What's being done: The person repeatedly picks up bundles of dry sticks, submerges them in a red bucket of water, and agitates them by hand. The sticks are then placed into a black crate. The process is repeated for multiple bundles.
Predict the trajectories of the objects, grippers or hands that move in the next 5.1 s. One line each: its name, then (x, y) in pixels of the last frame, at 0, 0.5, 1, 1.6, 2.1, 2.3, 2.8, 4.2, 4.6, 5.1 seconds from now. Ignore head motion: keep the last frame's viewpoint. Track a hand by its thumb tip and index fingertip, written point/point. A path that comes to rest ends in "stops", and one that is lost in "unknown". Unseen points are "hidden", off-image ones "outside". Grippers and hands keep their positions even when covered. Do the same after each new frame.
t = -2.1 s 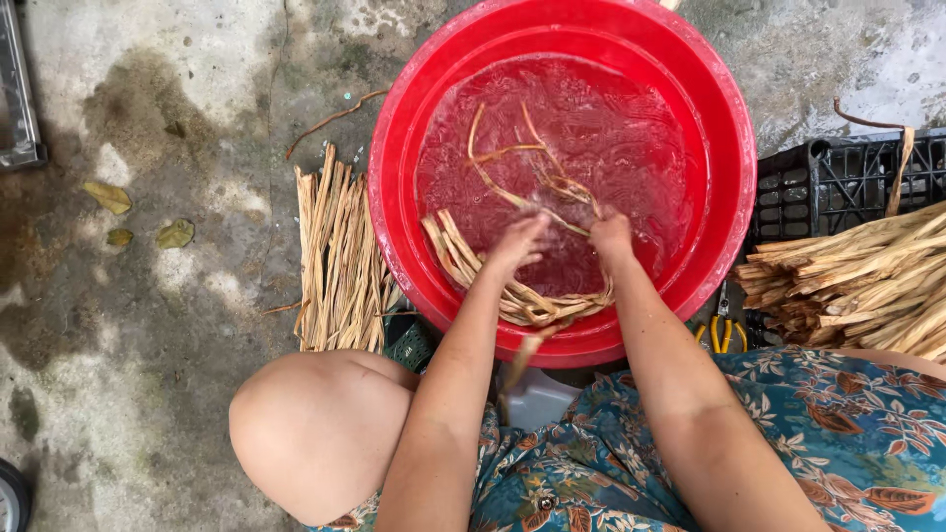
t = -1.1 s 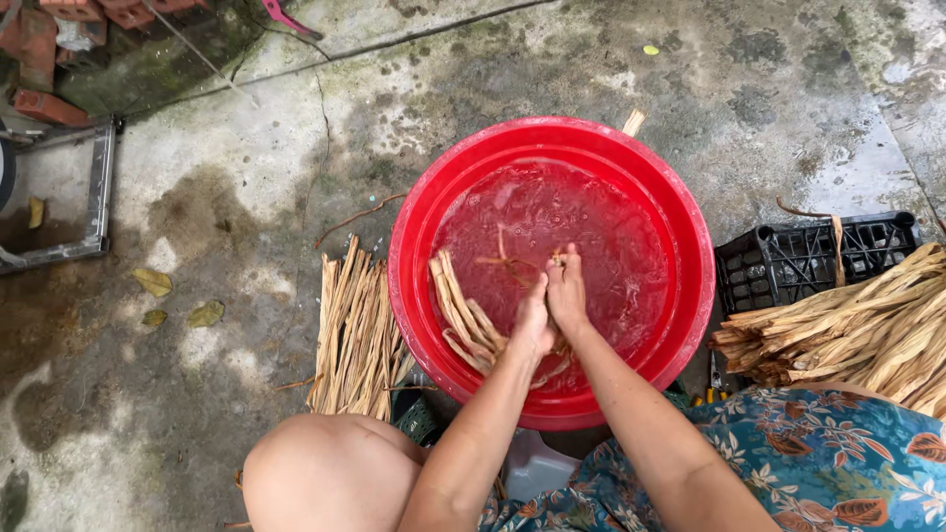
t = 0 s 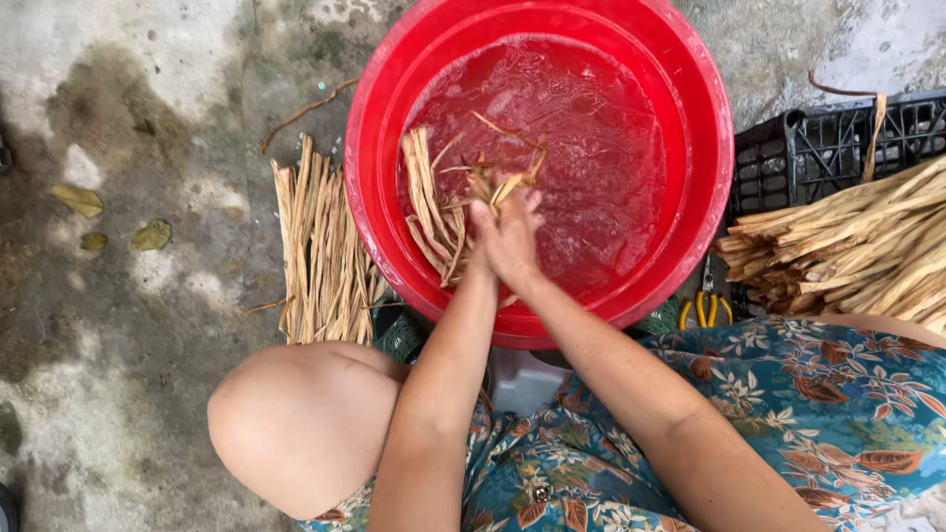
bundle of tan dried stalks: (461, 229) (521, 206) (545, 106) (511, 114) (521, 119) (508, 132) (530, 101) (543, 147) (532, 150) (534, 150)
left hand: (498, 182)/(536, 167) (551, 116)/(558, 121) outside (510, 135)/(465, 118) (508, 179)/(466, 148) (499, 164)/(473, 81) (500, 171)/(504, 177) (554, 239)/(554, 238) (532, 212)/(524, 219) (547, 234)/(541, 257)
right hand: (477, 188)/(477, 176) (593, 124)/(543, 124) (543, 153)/(537, 126) (517, 228)/(518, 202) (531, 237)/(533, 217) (523, 247)/(519, 229) (533, 206)/(546, 191) (543, 223)/(551, 213) (545, 218)/(551, 206) (565, 238)/(552, 225)

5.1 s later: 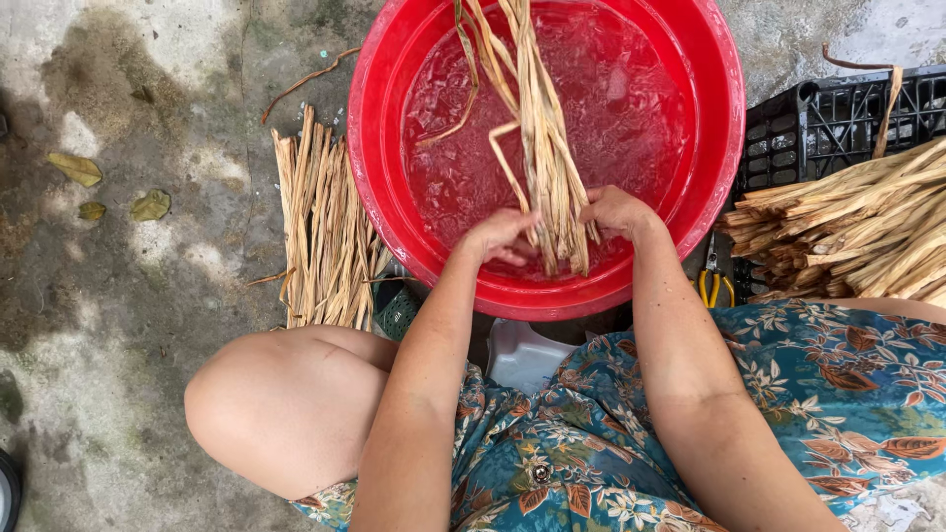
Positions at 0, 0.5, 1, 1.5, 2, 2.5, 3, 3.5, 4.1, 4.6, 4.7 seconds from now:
bundle of tan dried stalks: (540, 126) (537, 121) (530, 123) (518, 125) (551, 74) (500, 122) (771, 65) (871, 120) outside hidden hidden
left hand: (550, 213)/(544, 237) (560, 221)/(557, 211) (561, 244)/(559, 237) (575, 260)/(585, 243) (536, 188)/(529, 182) (532, 199)/(520, 191) (475, 115)/(479, 121) (469, 48)/(478, 45) (417, 59)/(425, 50) (276, 106)/(270, 97) (261, 145)/(250, 140)
right hand: (568, 216)/(556, 203) (561, 218)/(548, 203) (556, 235)/(549, 226) (514, 209)/(517, 202) (547, 190)/(552, 189) (551, 273)/(548, 265) outside outside (882, 233)/outside (716, 111)/(732, 37) (697, 137)/(700, 75)

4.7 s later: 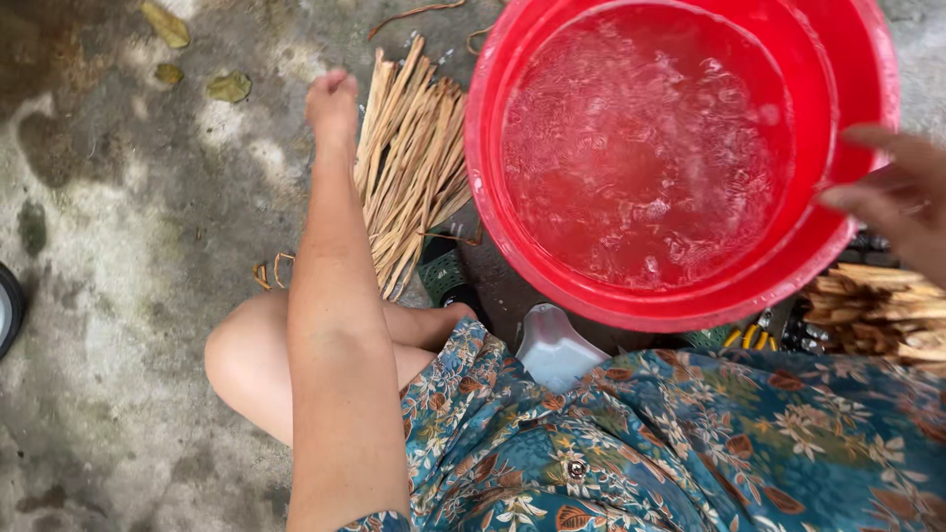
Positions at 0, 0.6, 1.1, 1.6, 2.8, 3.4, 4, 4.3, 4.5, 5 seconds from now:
thin bundle of tan dried stalks: hidden (373, 180) (370, 167) (257, 65) (606, 52) (726, 45) (690, 89) (673, 108) (668, 103) (646, 88)
left hand: (359, 61)/(349, 52) (387, 177)/(352, 160) (376, 175)/(362, 173) (286, 72)/(285, 75) (311, 142)/(314, 129) (290, 145)/(261, 92) (592, 180)/(589, 155) (607, 209)/(603, 211) (601, 180)/(607, 201) (577, 161)/(595, 172)
right hand: (812, 192)/(836, 131) (796, 227)/(796, 182) (794, 226)/(792, 181) (762, 198)/(757, 147) (849, 30)/(867, 9) (701, 161)/(725, 159) (643, 160)/(646, 170) (607, 176)/(617, 188) (627, 171)/(623, 177) (589, 160)/(617, 146)

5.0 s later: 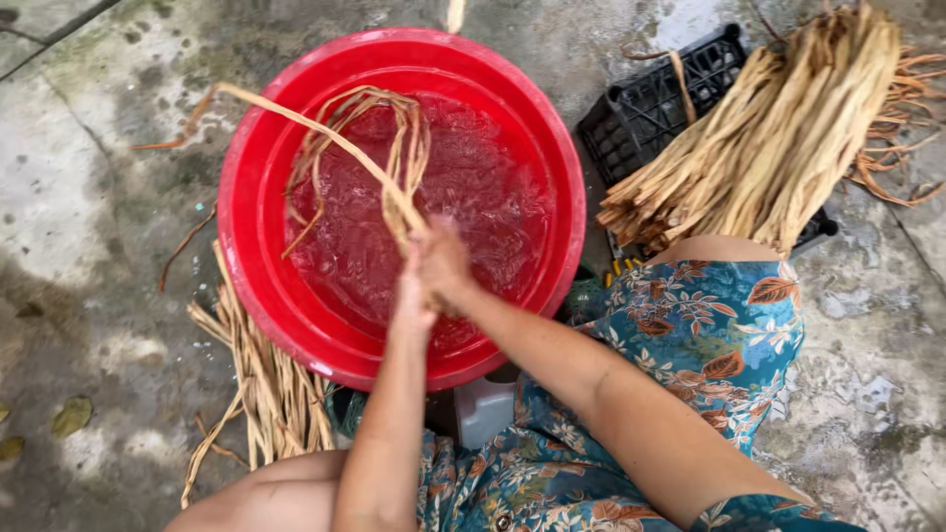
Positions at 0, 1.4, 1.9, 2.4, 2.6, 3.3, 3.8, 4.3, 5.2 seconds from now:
thin bundle of tan dried stalks: (402, 163) (401, 177) (412, 187) (408, 176) (405, 173) (397, 177) (425, 177) (414, 181) (403, 206)
left hand: (403, 243)/(428, 236) (416, 243)/(440, 245) (431, 251)/(435, 248) (416, 247)/(433, 245) (427, 235)/(452, 233) (390, 250)/(414, 231) (457, 271)/(439, 257) (409, 225)/(427, 219) (411, 232)/(438, 226)
right hand: (403, 243)/(419, 214) (416, 244)/(413, 242) (431, 242)/(429, 243) (410, 246)/(425, 226) (431, 227)/(438, 219) (405, 248)/(405, 221) (449, 194)/(460, 190) (421, 232)/(425, 236) (426, 217)/(414, 207)

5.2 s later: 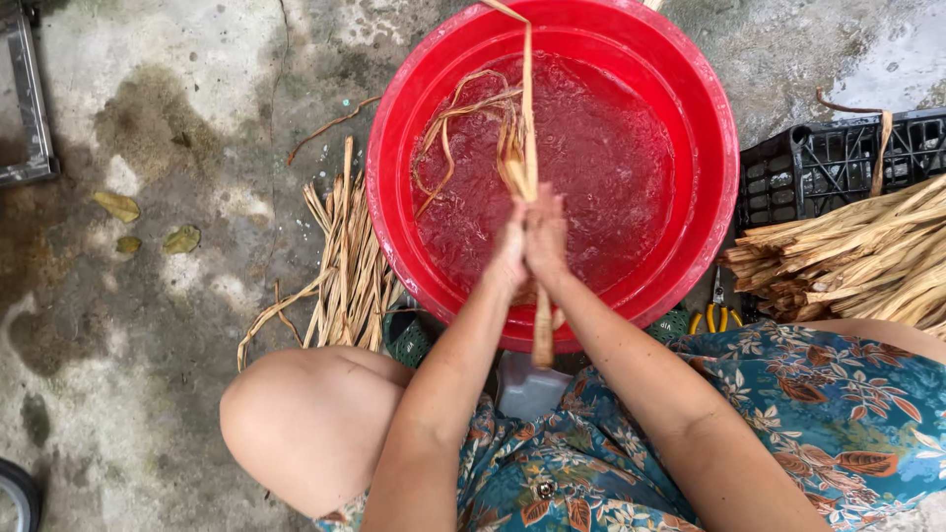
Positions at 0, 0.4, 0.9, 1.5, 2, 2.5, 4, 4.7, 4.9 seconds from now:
thin bundle of tan dried stalks: (520, 170) (527, 184) (585, 245) (542, 281) (536, 272) (564, 283) (478, 151) (499, 142) (481, 154)
left hand: (517, 197)/(543, 202) (542, 196)/(554, 197) (594, 268)/(594, 264) (527, 191)/(558, 196) (566, 221)/(579, 236) (608, 248)/(603, 268) (506, 193)/(529, 196) (512, 189)/(541, 194) (487, 185)/(512, 188)
right hand: (540, 188)/(530, 174) (533, 190)/(544, 175) (558, 200)/(554, 204) (539, 183)/(555, 164) (575, 175)/(581, 188) (598, 156)/(588, 162) (497, 209)/(518, 184) (520, 201)/(529, 192) (497, 215)/(493, 207)

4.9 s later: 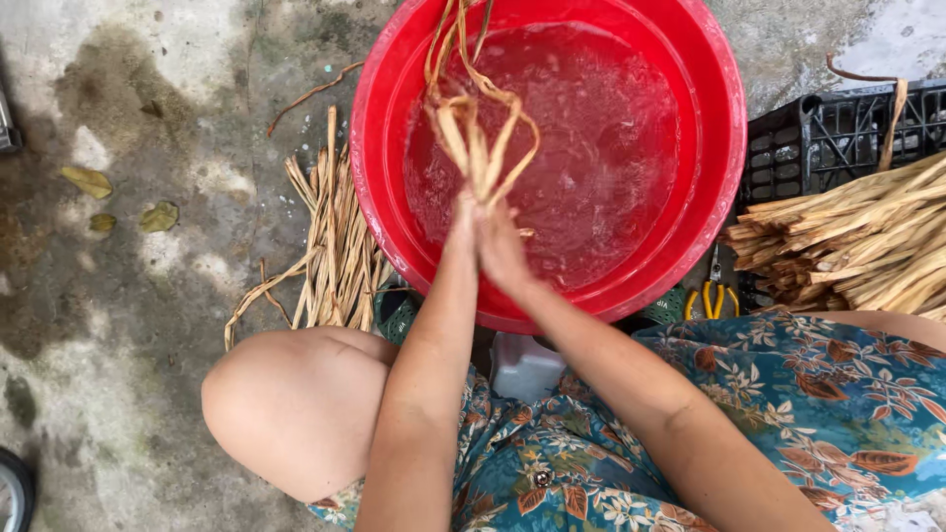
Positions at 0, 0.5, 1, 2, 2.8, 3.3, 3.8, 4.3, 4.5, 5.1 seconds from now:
thin bundle of tan dried stalks: (473, 126) (494, 136) (502, 138) (516, 133) (728, 76) outside outside hidden hidden hidden
left hand: (480, 159)/(506, 162) (536, 209)/(525, 207) (530, 210)/(543, 221) (551, 217)/(544, 207) (469, 136)/(476, 143) (474, 154)/(475, 147) (470, 170)/(470, 164) (442, 91)/(440, 62) (299, 110)/(287, 89) (335, 274)/(314, 264)
right hand: (490, 191)/(486, 183) (529, 207)/(526, 203) (534, 219)/(524, 219) (517, 268)/(507, 265) outside outside (890, 236)/outside (768, 59)/(775, 14) (727, 142)/(724, 101) (728, 153)/(721, 118)

